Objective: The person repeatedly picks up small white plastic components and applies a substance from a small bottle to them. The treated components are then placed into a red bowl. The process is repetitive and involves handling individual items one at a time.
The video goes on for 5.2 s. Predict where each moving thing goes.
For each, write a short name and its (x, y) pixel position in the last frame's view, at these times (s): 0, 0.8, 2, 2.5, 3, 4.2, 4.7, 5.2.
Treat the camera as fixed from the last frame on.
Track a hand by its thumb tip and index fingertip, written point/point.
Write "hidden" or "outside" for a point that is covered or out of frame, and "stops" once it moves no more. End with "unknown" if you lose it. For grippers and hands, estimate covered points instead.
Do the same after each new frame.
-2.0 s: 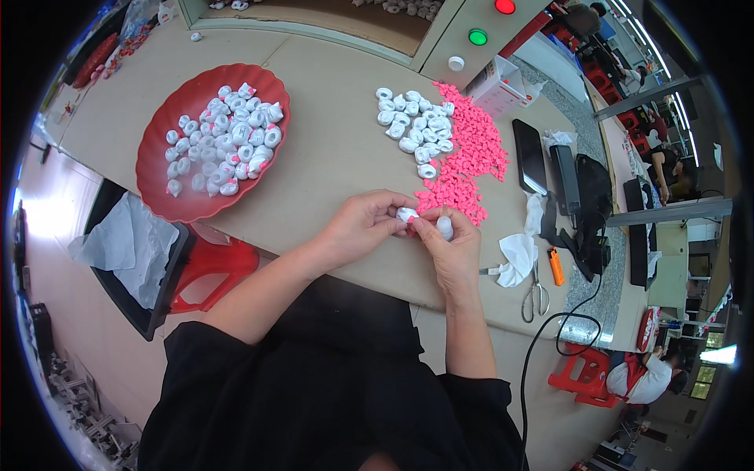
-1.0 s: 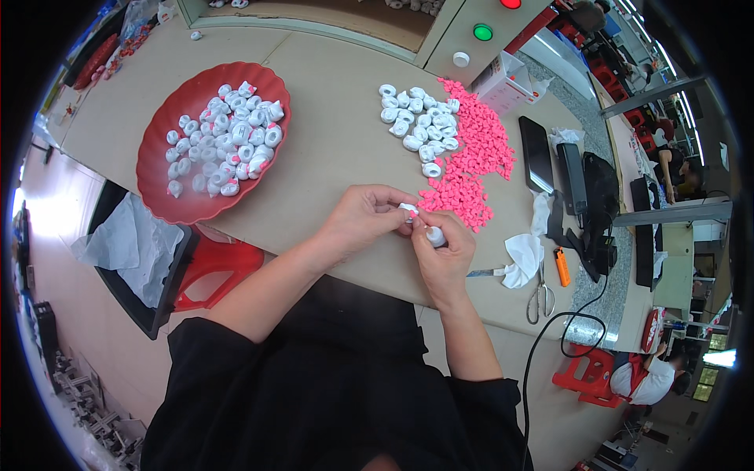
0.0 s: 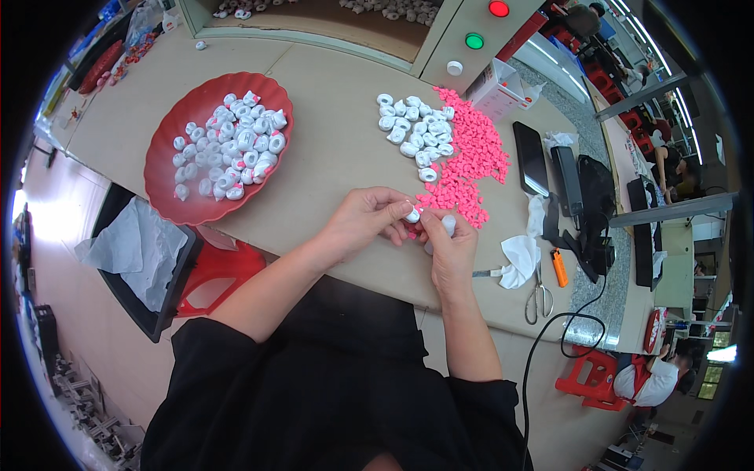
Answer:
small glue bottle: (448, 225) (456, 236) (454, 238) (446, 237) (444, 236) (448, 237) (447, 236) (483, 223)
white plastic component: (412, 214) (355, 184) hidden hidden hidden hidden hidden hidden
white plastic component: (426, 174) (426, 174) (395, 203) stops
tiny pink plastic piece: (418, 210) (364, 188) hidden hidden hidden hidden hidden hidden
left hand: (409, 204)/(415, 208) (350, 189)/(351, 176) (392, 215)/(398, 194) stops
right hand: (424, 215)/(420, 211) (431, 225)/(439, 213) (445, 237)/(460, 228) (434, 238)/(448, 230) (431, 238)/(448, 229) (434, 235)/(451, 228) (434, 236)/(450, 228) (473, 224)/(484, 211)

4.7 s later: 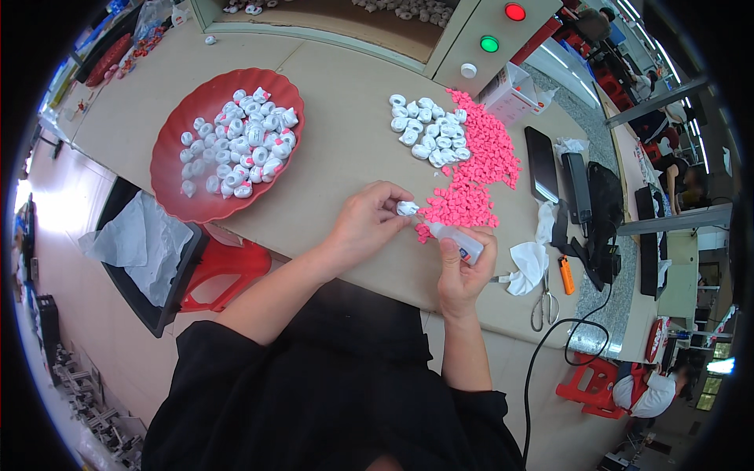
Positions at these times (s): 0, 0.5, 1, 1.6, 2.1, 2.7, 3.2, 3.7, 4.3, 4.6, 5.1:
small glue bottle: (457, 241) (494, 229) (486, 258) (473, 248) (469, 255) (474, 253) (456, 241) (452, 241) (451, 237) (448, 243) (438, 243)
tiny pink plastic piece: hidden hidden hidden hidden (448, 242) (444, 246) (421, 225) (418, 224) (418, 220) stops
left hand: (404, 218)/(406, 201) (404, 216)/(405, 198) (406, 216)/(407, 200) (405, 218)/(407, 201) (405, 217)/(406, 201) (412, 223)/(413, 205) (412, 223)/(418, 206) (411, 225)/(419, 213) stops
right hand: (444, 241)/(461, 233) (484, 230)/(494, 217) (471, 247)/(480, 237) (458, 241)/(465, 235) (457, 247)/(461, 240) (445, 245)/(451, 242) (425, 229)/(429, 221) (423, 227)/(431, 223) (420, 223)/(423, 218) (421, 224)/(421, 216) (417, 229)/(417, 221)

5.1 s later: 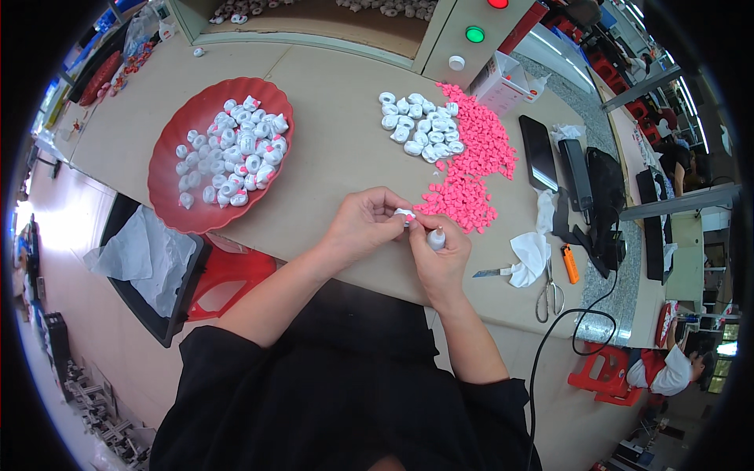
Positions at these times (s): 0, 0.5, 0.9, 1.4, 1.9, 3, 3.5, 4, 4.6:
small glue bottle: (436, 239) (432, 242) (450, 229) (443, 234) (430, 242) (445, 232) (440, 236) (448, 216) (481, 218)
white plastic component: (412, 148) (412, 148) (412, 148) (412, 148) (412, 148) (412, 148) (412, 148) (412, 148) (401, 166)
left hand: (404, 216)/(410, 209) (404, 216)/(413, 210) (410, 207)/(413, 206) (409, 213)/(416, 205) (406, 214)/(413, 206) (410, 210)/(415, 201) (410, 212)/(415, 201) (326, 151)/(324, 132) (406, 170)/(409, 159)
right hand: (414, 225)/(414, 218) (414, 228)/(416, 220) (424, 214)/(420, 211) (421, 218)/(419, 211) (414, 229)/(418, 215) (420, 216)/(418, 212) (419, 219)/(419, 213) (436, 213)/(446, 203) (480, 219)/(486, 204)

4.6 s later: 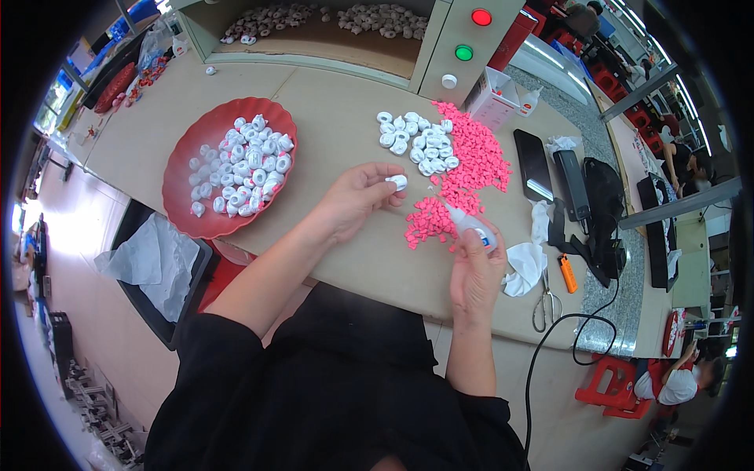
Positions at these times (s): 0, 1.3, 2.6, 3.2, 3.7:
small glue bottle: (472, 228) (455, 246) stops
white plastic component: (397, 181) (402, 222) stops
left hand: (401, 184)/(405, 174) (404, 233)/(408, 216) stops
right hand: (471, 229)/(477, 214) (448, 249)/(462, 236) (436, 250)/(455, 239) stops

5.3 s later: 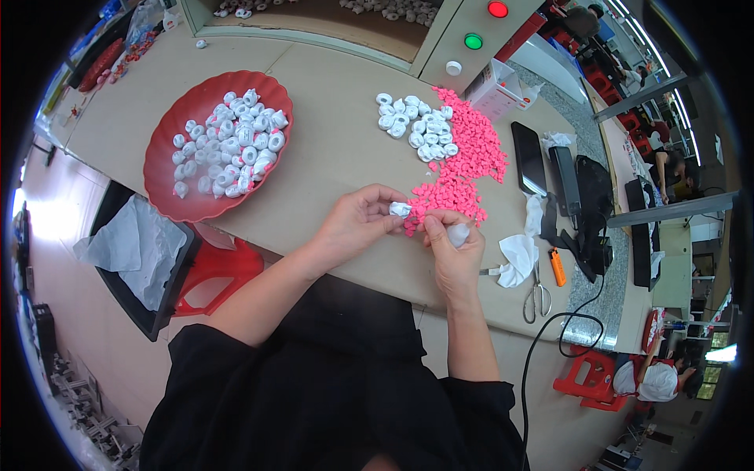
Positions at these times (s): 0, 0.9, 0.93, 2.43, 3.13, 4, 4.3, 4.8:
small glue bottle: (457, 234) (442, 230) (442, 230) (435, 234) (440, 217) (479, 225) (458, 240) (448, 243)
white plastic component: (399, 208) (401, 218) (400, 218) (398, 210) hidden (236, 85) stops
white plastic component: (397, 130) (397, 130) (397, 130) (397, 130) (397, 130) (394, 210) stops
tiny pink plastic piece: (424, 215) (409, 219) (408, 218) (405, 214) hidden hidden hidden hidden
left hand: (400, 218)/(406, 204) (400, 224)/(410, 214) (400, 223)/(410, 213) (403, 215)/(406, 206) (296, 141)/(294, 124) (393, 215)/(399, 198) (396, 225)/(400, 205) (394, 222)/(399, 205)
right hand: (427, 222)/(427, 216) (412, 223)/(415, 218) (412, 221)/(414, 216) (411, 220)/(409, 214) (424, 216)/(433, 206) (478, 225)/(484, 214) (452, 240)/(466, 229) (438, 244)/(453, 234)

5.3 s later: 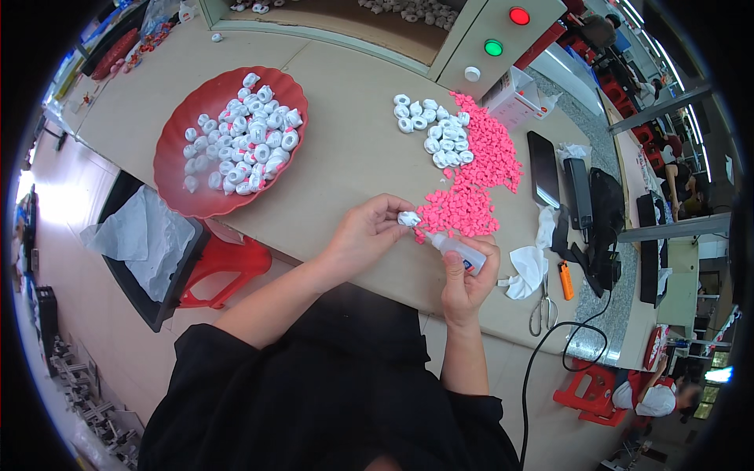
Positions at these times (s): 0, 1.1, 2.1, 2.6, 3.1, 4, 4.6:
small glue bottle: (458, 251) (459, 252) (504, 240) (501, 255) (478, 258) (497, 270) (456, 245)
white plastic component: hidden (407, 217) (408, 218) (409, 218) (409, 219) (410, 222) (414, 232)
tiny pink plastic piece: hidden hidden hidden hidden hidden (475, 256) (419, 238)
right hand: (447, 252)/(464, 241) (445, 250)/(465, 240) (500, 244)/(510, 232) (487, 259)/(499, 243) (472, 248)/(477, 244) (477, 262)/(479, 257) (420, 242)/(430, 235)

